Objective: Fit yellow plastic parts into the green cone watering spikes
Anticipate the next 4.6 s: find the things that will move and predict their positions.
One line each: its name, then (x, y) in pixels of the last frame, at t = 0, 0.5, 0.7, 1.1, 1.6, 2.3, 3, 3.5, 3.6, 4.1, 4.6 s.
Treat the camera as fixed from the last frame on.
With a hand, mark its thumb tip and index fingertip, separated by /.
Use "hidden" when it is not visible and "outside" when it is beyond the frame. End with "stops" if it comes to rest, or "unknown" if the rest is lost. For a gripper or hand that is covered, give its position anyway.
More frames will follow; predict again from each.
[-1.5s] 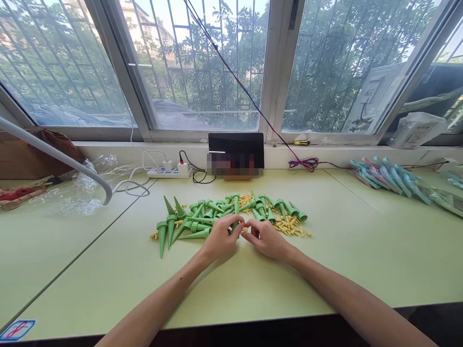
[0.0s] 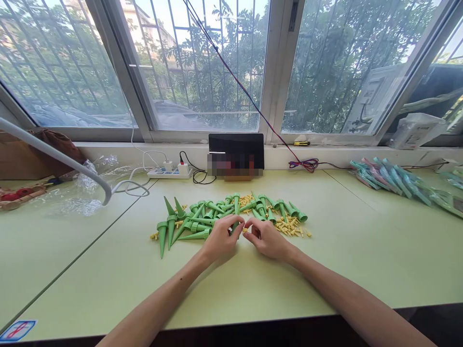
left hand: (243, 224)/(247, 227) (244, 225)/(247, 228) (243, 224)/(247, 227) (244, 225)/(247, 228) (243, 224)/(246, 228) (244, 225)/(246, 228) (242, 223)/(247, 225) (245, 235)/(250, 222) stops

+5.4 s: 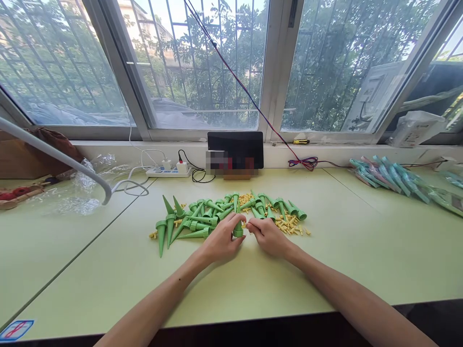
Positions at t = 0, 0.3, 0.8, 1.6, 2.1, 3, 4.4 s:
green cone watering spike: (238, 227) (237, 227) (237, 228) (238, 228) (238, 229) (238, 229) (240, 218)
left hand: (242, 235)/(248, 226) (242, 235)/(248, 224) (242, 235)/(248, 224) (242, 236)/(248, 225) (243, 237)/(249, 226) (243, 236)/(249, 227) (243, 226)/(243, 203)

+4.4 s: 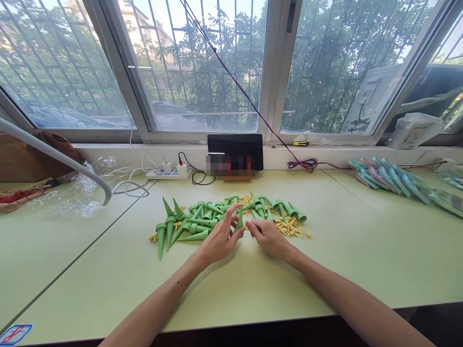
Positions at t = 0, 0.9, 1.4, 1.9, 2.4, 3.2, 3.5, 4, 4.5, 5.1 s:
green cone watering spike: (239, 220) (218, 208) (184, 202) stops
small yellow plastic valve: (246, 227) (228, 208) (214, 205) (201, 202) (190, 200) hidden hidden hidden hidden (195, 206)
green cone watering spike: hidden hidden (209, 225) (209, 225) (209, 225) (209, 225) (209, 225) (209, 225) (209, 225) (223, 218)
left hand: (243, 228)/(242, 205) (223, 206)/(222, 209) (191, 199)/(189, 204) (189, 200)/(187, 203) (190, 203)/(189, 204) (193, 203)/(188, 207) (191, 202)/(187, 204) (188, 203)/(186, 202) (201, 202)/(201, 199) (226, 219)/(228, 212)
right hand: (247, 223)/(255, 237) (244, 232)/(262, 238) (244, 232)/(262, 238) (244, 233)/(262, 239) (244, 234)/(261, 239) stops

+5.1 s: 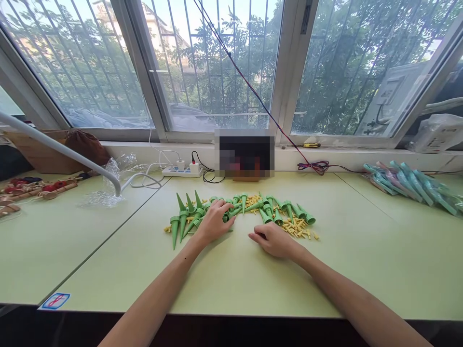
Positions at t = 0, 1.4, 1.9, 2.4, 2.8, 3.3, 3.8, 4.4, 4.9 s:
green cone watering spike: (231, 215) (233, 217) (235, 215) (239, 208) (254, 217) (256, 222) (258, 221) (255, 219) (251, 212)
left hand: (234, 216)/(236, 210) (237, 216)/(239, 218) (237, 220)/(236, 219) (237, 215)/(236, 213) (250, 229)/(253, 218) (254, 230)/(256, 219) (257, 229)/(255, 217) (254, 230)/(254, 216) (252, 220)/(252, 216)
right hand: (251, 235)/(266, 241) (251, 235)/(266, 241) (252, 235)/(266, 241) (252, 234)/(262, 241) (257, 214)/(255, 221) (258, 214)/(260, 222) (259, 216)/(254, 214) (261, 213)/(255, 214) (280, 206)/(273, 200)

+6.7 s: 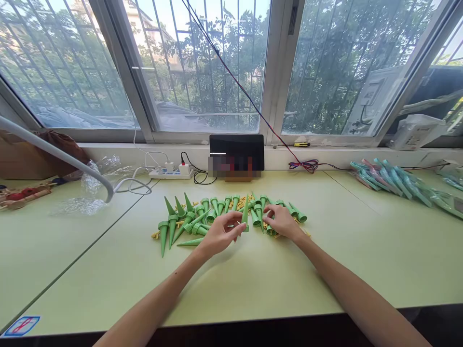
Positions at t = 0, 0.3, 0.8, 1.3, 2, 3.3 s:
small yellow plastic valve: hidden hidden (263, 219) (262, 221) (259, 215) (249, 217)
right hand: (265, 218)/(263, 216) (264, 219)/(263, 216) (264, 223)/(262, 219) (265, 224)/(261, 220) (259, 215)/(260, 213) (251, 219)/(252, 215)

